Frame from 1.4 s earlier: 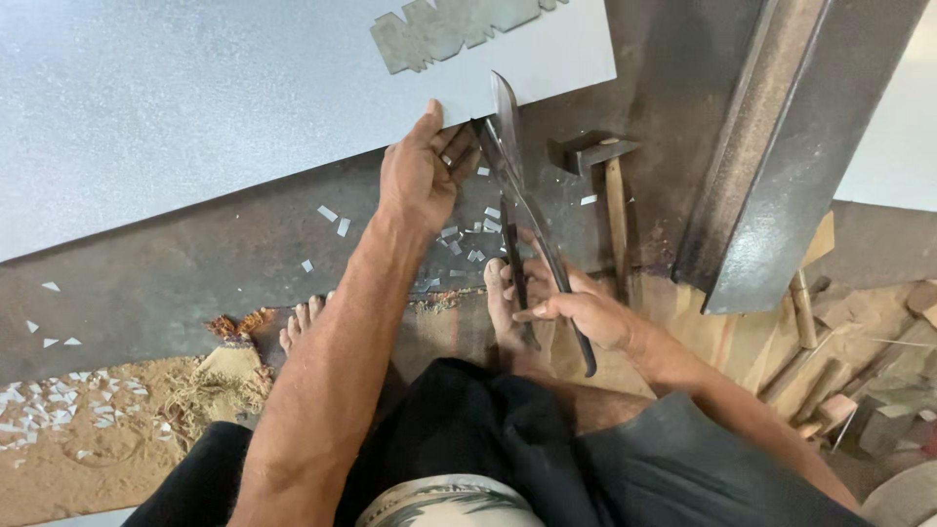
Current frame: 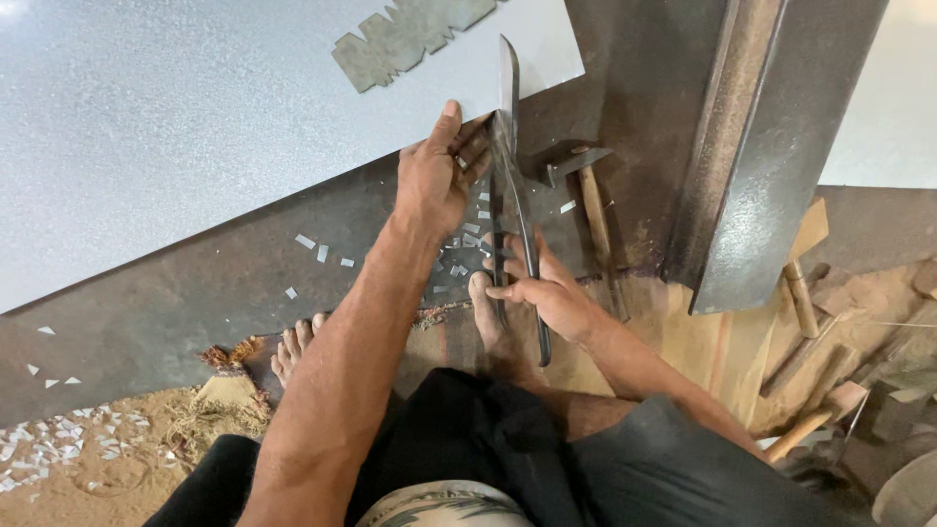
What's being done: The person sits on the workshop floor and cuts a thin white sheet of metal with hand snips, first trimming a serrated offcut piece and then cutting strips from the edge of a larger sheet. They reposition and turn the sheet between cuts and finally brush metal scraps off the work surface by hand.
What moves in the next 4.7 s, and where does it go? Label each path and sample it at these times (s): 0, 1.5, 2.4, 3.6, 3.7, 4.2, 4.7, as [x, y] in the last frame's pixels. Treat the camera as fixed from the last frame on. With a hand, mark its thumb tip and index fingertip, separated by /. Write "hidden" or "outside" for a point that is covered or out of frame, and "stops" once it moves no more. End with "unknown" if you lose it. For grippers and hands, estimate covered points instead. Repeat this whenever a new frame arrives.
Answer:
large white metal sheet with notched corners: [220, 117] hidden [310, 203] [315, 207] [312, 206] [304, 190] [339, 205]
long dark metal hand snips: [511, 176] [540, 253] [463, 229] [458, 226] [455, 227] [515, 251] [477, 236]
right hand: [518, 292]/[503, 223] [600, 337]/[602, 329] [572, 267]/[533, 244] [535, 240]/[541, 235] [534, 244]/[530, 233] [614, 296]/[586, 264] [578, 281]/[579, 270]

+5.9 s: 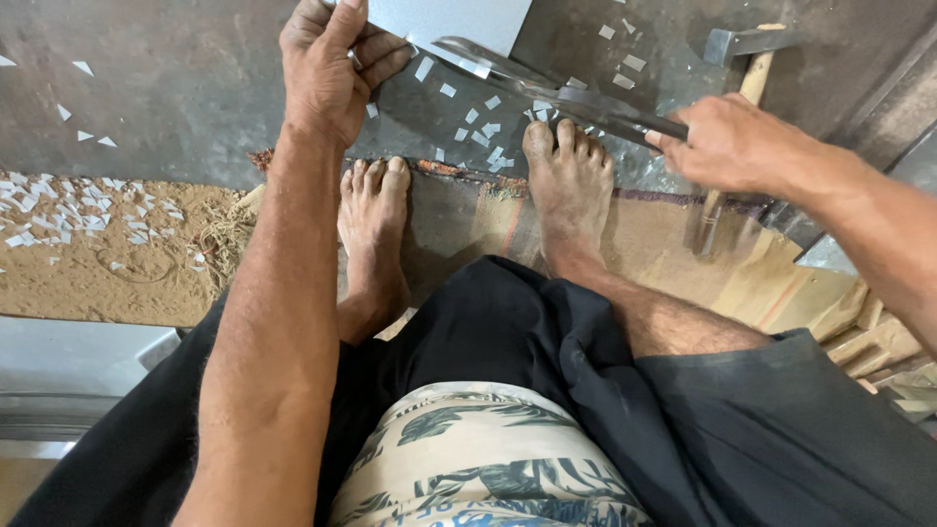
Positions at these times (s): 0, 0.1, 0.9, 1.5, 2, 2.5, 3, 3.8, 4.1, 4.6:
large white metal sheet with notched corners: [447, 18] [445, 15] [448, 17] [448, 7] [449, 3] [450, 12] outside outside outside outside
long dark metal hand snips: [564, 100] [563, 98] [561, 150] [548, 103] [546, 97] [543, 94] [546, 96] [642, 100] [637, 88] [640, 81]
left hand: outside/[359, 9] outside/[358, 9] outside/[357, 4] outside/[360, 2] outside/[363, 7] outside/[360, 9] outside/[371, 1] [553, 10]/[551, 27] stops
right hand: [664, 147]/[682, 163] [667, 151]/[674, 148] [648, 218]/[632, 162] [642, 184]/[612, 144] [649, 175]/[628, 150] [638, 147]/[664, 172] [639, 165]/[650, 177] [685, 180]/[694, 209] [692, 194]/[680, 167] [696, 173]/[691, 173]

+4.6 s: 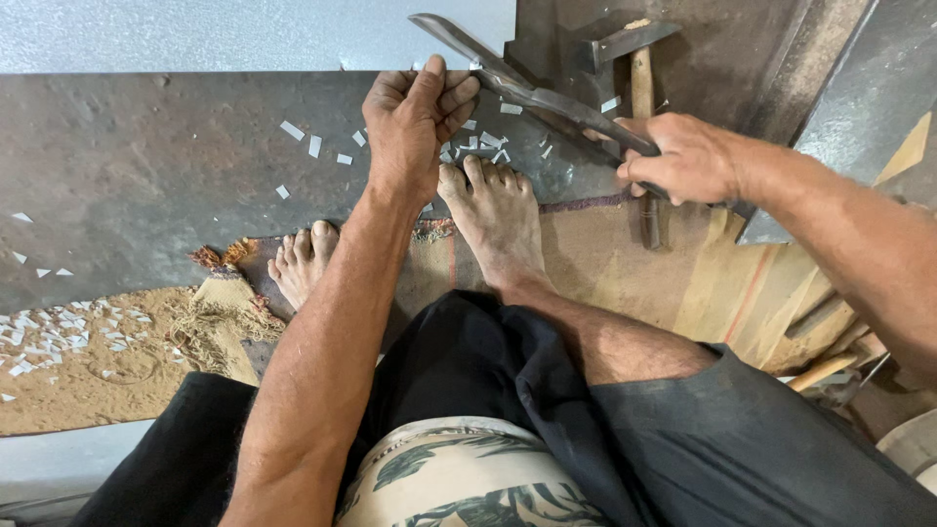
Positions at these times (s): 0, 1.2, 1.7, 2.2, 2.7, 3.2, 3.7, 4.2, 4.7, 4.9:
large white metal sheet with notched corners: [249, 32] outside outside outside outside outside hidden hidden hidden hidden
long dark metal hand snips: [534, 100] [567, 183] stops
grey serrated metal template: hidden hidden hidden outside [468, 112] stops
steel hammer with wooden handle: [641, 94] [649, 88] [531, 27] [655, 10] outside outside outside outside hidden hidden
right hand: [618, 171]/[619, 169] [637, 129]/[661, 103] [542, 81]/[545, 36] [630, 72]/[654, 36] outside outside outside [441, 44]/outside outside outside

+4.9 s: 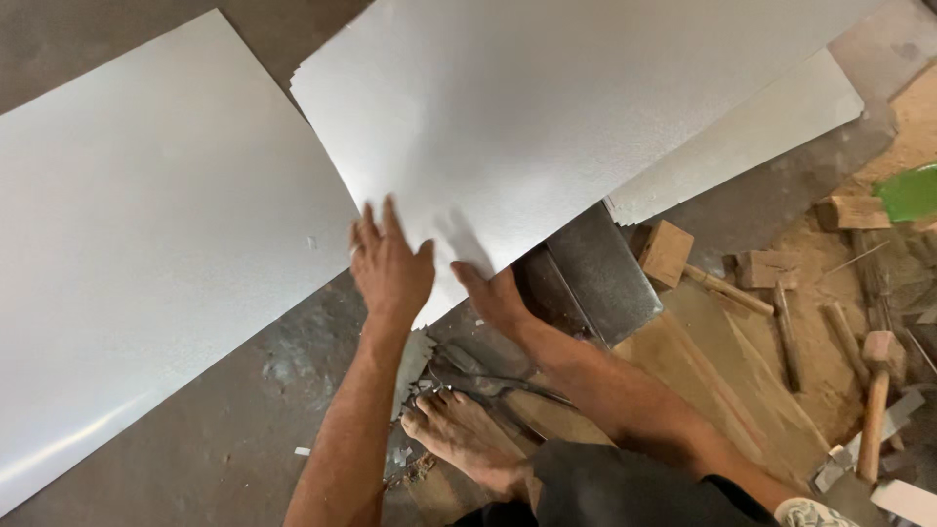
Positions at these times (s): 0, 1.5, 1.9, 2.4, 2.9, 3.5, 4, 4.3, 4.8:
large white metal sheet with notched corners: [542, 110] [606, 221] stops
long dark metal hand snips: [490, 384] [490, 384] [471, 392] [589, 407] stops
grey serrated metal template: [414, 363] hidden outside hidden hidden hidden hidden hidden hidden
steel hammer with wooden handle: hidden [509, 324] [480, 366] [564, 395] stops
striped woven mat with frayed edge: [421, 517] [421, 517] [421, 517] [421, 517] [421, 517] [458, 499] [467, 510] [462, 510] [467, 516]
small white metal scraps: [370, 451] [370, 451] [370, 451] [370, 451] [370, 451] [370, 451] [370, 451] [370, 451] [365, 417]
right hand: [455, 263]/[464, 237] [532, 350]/[541, 328] [506, 367]/[512, 344] [497, 317]/[500, 290] [661, 330]/[664, 306] [406, 442]/[409, 441] [354, 432]/[357, 436] [405, 384]/[401, 372] [365, 376]/[386, 315]

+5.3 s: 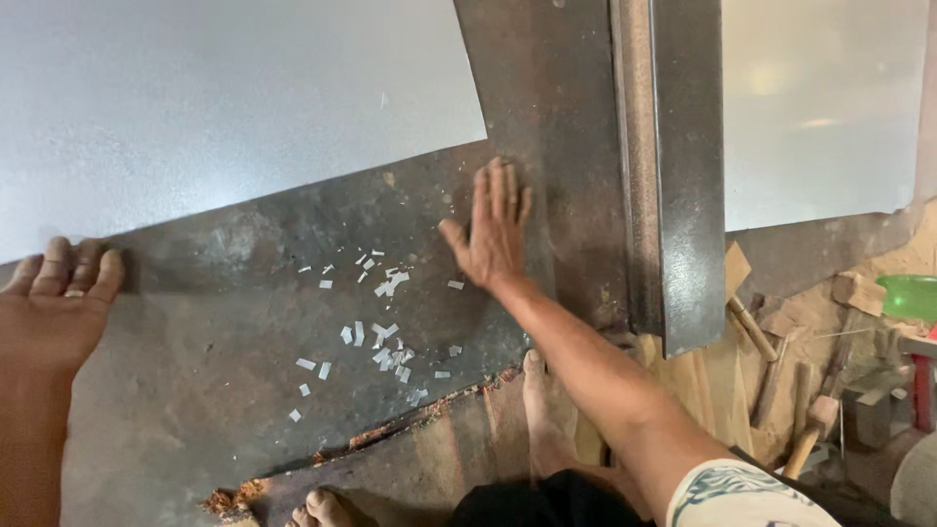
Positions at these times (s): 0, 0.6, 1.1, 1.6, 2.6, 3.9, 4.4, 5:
large plain white metal sheet: [220, 102] [166, 44] [88, 74] [379, 134] stops
small white metal scraps: [381, 329] [381, 329] [381, 329] [380, 330] [72, 516] stops
left hand: outside/[38, 242] outside outside/[1, 181] [27, 477]/[58, 455] outside outside outside outside
right hand: [443, 215]/[490, 162] [342, 210]/[372, 134] [347, 206]/[360, 117] [388, 322]/[410, 234] [427, 366]/[430, 290] [301, 362]/[321, 288] [376, 383]/[404, 332] [378, 324]/[413, 272]

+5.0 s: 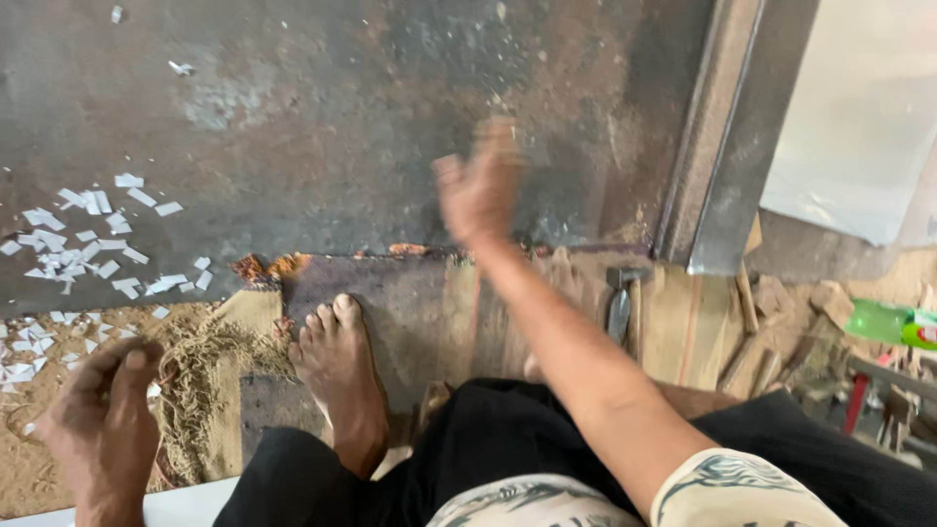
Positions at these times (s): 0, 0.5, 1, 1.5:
left hand: [136, 357]/[144, 345] [131, 360]/[133, 347] [122, 405]/[123, 391] [243, 246]/[221, 207]
right hand: [431, 170]/[474, 136] [243, 210]/[256, 133] [338, 32]/outside [267, 232]/[251, 202]

